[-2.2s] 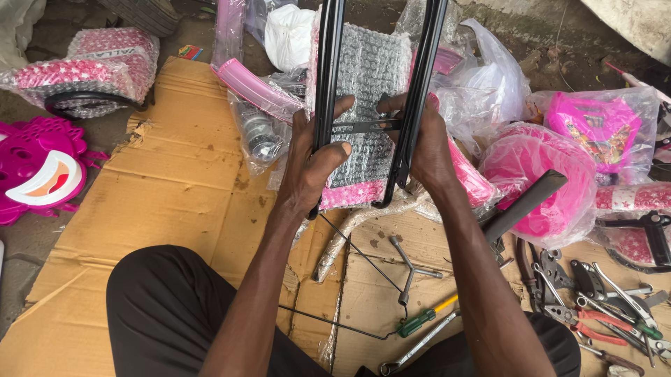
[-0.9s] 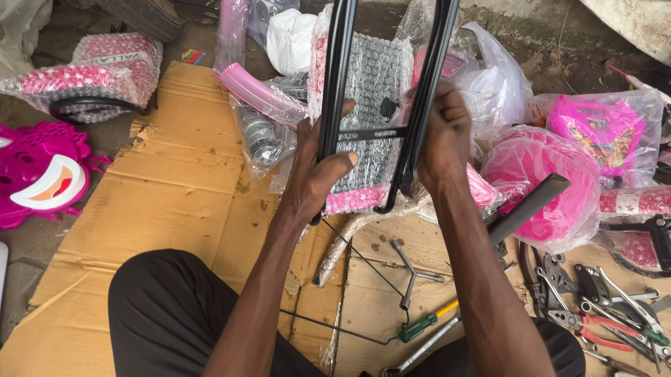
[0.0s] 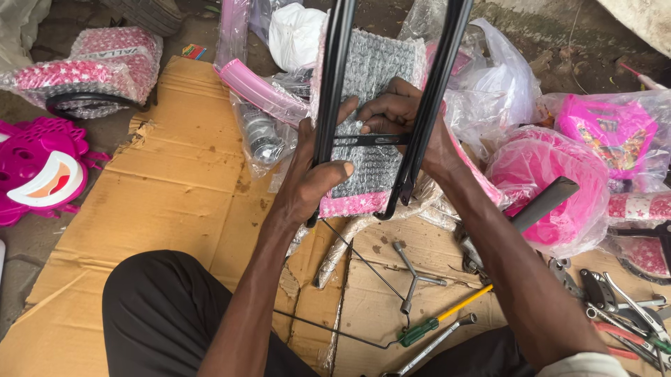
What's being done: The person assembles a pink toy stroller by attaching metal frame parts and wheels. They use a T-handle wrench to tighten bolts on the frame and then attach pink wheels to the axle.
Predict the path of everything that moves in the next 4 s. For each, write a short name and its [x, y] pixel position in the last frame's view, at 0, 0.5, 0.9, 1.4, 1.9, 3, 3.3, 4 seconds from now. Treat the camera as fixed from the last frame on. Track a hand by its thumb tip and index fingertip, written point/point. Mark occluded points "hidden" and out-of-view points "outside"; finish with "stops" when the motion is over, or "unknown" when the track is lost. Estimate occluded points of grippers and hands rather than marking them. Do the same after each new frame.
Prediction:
black metal carrier frame with bubble-wrapped pink seat: [375, 119] [375, 120] [377, 117] [375, 122] [374, 121] [374, 121] [372, 121] [357, 113]
left hand: [345, 176]/[352, 102] [348, 176]/[352, 100] [351, 171]/[349, 101] [352, 170]/[346, 104] [353, 171]/[352, 104] [352, 163]/[352, 102] [351, 161]/[342, 106] [322, 101]/[318, 83]
right hand: [371, 116]/[368, 115] [369, 141]/[365, 137] [359, 122]/[367, 119] [357, 132]/[359, 118] [360, 127]/[371, 124] [397, 101]/[393, 97] [480, 65]/[419, 94] [400, 56]/[411, 60]

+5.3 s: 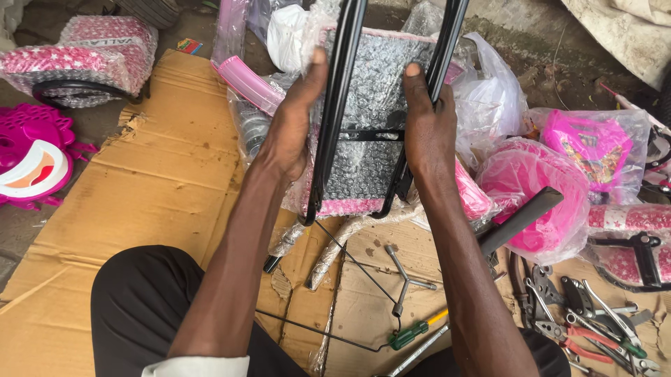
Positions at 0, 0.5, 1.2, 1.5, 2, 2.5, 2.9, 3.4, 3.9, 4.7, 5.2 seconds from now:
black metal carrier frame with bubble-wrapped pink seat: [367, 117] [368, 117] [365, 114] [371, 116] [385, 118] [378, 112] [381, 112] [394, 112] [395, 114] [398, 116] [400, 112]
left hand: [317, 67]/[327, 65] [345, 106]/[305, 59] [350, 97]/[310, 68] [356, 104]/[341, 74] [370, 102]/[357, 90] [369, 91]/[333, 72] [368, 94]/[354, 80] [384, 101]/[357, 89] [385, 106]/[359, 88] [389, 103]/[341, 80] [393, 93]/[339, 70]
right hand: [414, 76]/[424, 83] [405, 72]/[404, 86] [399, 133]/[433, 104] [388, 146]/[400, 133] [399, 168]/[395, 164] [344, 265]/[337, 258] [372, 190]/[366, 183] [374, 141]/[378, 133] [374, 148]/[376, 138] [371, 150]/[379, 143] [375, 142]/[380, 133]

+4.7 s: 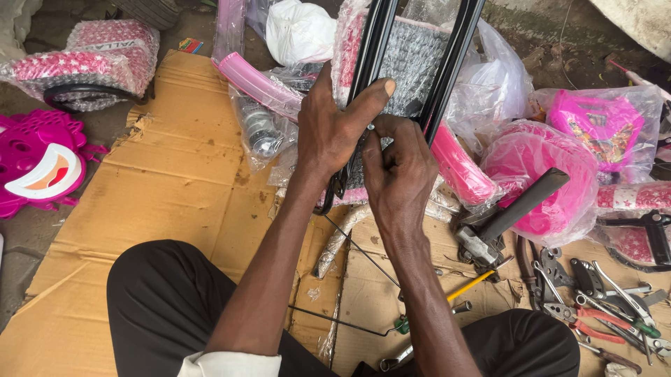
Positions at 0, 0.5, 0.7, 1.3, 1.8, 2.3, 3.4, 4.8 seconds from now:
black metal carrier frame with bubble-wrapped pink seat: [396, 103] [398, 99] [397, 100] [396, 99] [395, 99] [381, 100] [392, 105] [404, 107]
left hand: [386, 90]/[339, 71] [389, 80]/[337, 61] [386, 92]/[358, 78] [386, 88]/[363, 76] [387, 91]/[358, 74] [376, 85]/[350, 68] [385, 89]/[360, 70] [403, 101]/[354, 74]
right hand: [371, 138]/[378, 131] [373, 130]/[378, 120] [374, 132]/[381, 126] [371, 134]/[378, 143] [367, 150]/[374, 157] [409, 224]/[409, 237] [412, 217]/[408, 201] [417, 128]/[424, 127]

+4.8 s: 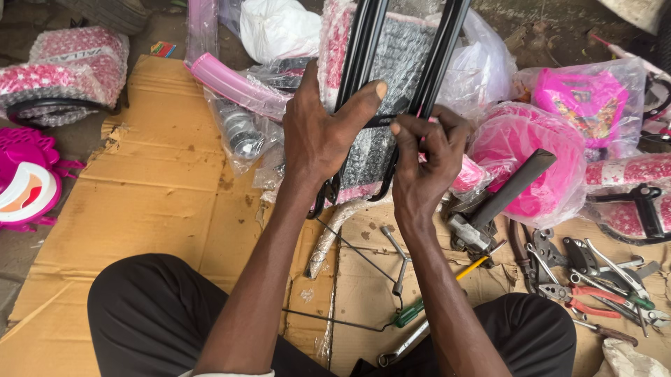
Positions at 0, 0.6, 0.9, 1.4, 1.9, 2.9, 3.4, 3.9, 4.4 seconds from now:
left hand: [376, 97]/[326, 71] [377, 93]/[323, 67] [376, 90]/[330, 65] [374, 96]/[344, 73] [369, 93]/[342, 71] [356, 106]/[332, 66] [359, 108]/[339, 81] stops
right hand: [395, 124]/[402, 122] [394, 125]/[401, 114] [394, 129]/[401, 116] [391, 116]/[405, 116] [457, 132]/[448, 144] [394, 137]/[409, 103] [392, 144]/[408, 130] [386, 132]/[396, 124] [383, 134]/[400, 116]

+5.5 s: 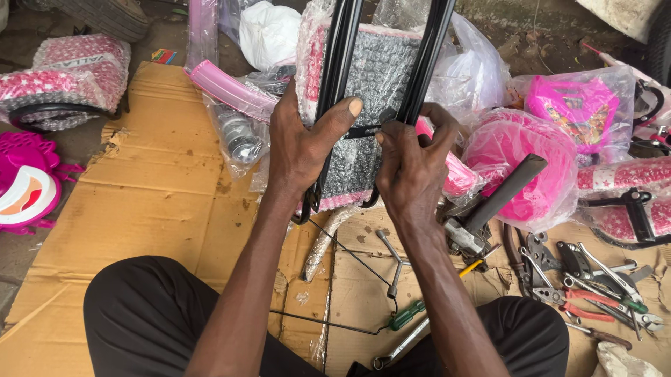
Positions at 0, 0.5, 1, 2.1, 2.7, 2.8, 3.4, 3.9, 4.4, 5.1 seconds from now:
black metal carrier frame with bubble-wrapped pink seat: [365, 113] [360, 113] [332, 115] [367, 104] [362, 103] [363, 102] [360, 109] [349, 109] [346, 112] [368, 104]
three-way metal socket wrench: [399, 263] [399, 263] [399, 263] [399, 263] [399, 263] [399, 263] [399, 263] [399, 263] [402, 272] [402, 212]
left hand: [358, 104]/[340, 86] [341, 106]/[333, 82] [303, 112]/[306, 85] [358, 70]/[328, 46] [351, 69]/[310, 41] [351, 69]/[319, 49] [351, 70]/[313, 47] [340, 65]/[273, 26] [332, 73]/[268, 43] [345, 155]/[290, 79]
right hand: [385, 130]/[392, 127] [383, 135]/[391, 124] [361, 156]/[383, 122] [342, 147]/[351, 135] [347, 136]/[346, 148] [340, 136]/[348, 142] [336, 141]/[345, 138] [393, 206]/[409, 231] [412, 291]/[399, 271] [406, 183]/[406, 171]

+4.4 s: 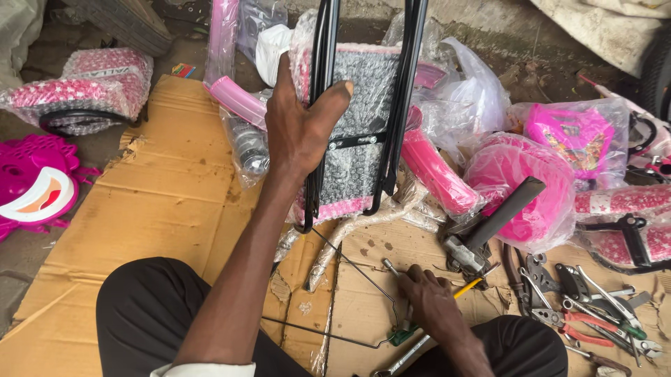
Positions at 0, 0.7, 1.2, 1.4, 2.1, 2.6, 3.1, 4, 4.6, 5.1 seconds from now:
black metal carrier frame with bubble-wrapped pink seat: [354, 126] [376, 119] [380, 123] [379, 123] [375, 112] [359, 109] [353, 107] [357, 116] [349, 110] [355, 112]
three-way metal socket wrench: [403, 279] [410, 196] [375, 182] hidden [383, 169] [334, 183] [306, 188] [324, 193] [358, 171] [352, 169]
left hand: [344, 89]/[285, 61] [352, 165]/[305, 94] [356, 163]/[307, 105] [353, 164]/[310, 104] [341, 156]/[304, 96] [329, 151]/[291, 95] [327, 144]/[287, 93] [328, 158]/[290, 109] [317, 150]/[289, 117] [322, 157]/[292, 119]
right hand: [412, 303]/[399, 282] [409, 192]/[409, 181] [413, 192]/[398, 175] [403, 189]/[385, 170] [374, 182]/[370, 168] [345, 190]/[365, 163] [355, 183]/[341, 198] [338, 158]/[328, 170] [375, 172]/[375, 171] [362, 166]/[368, 173]

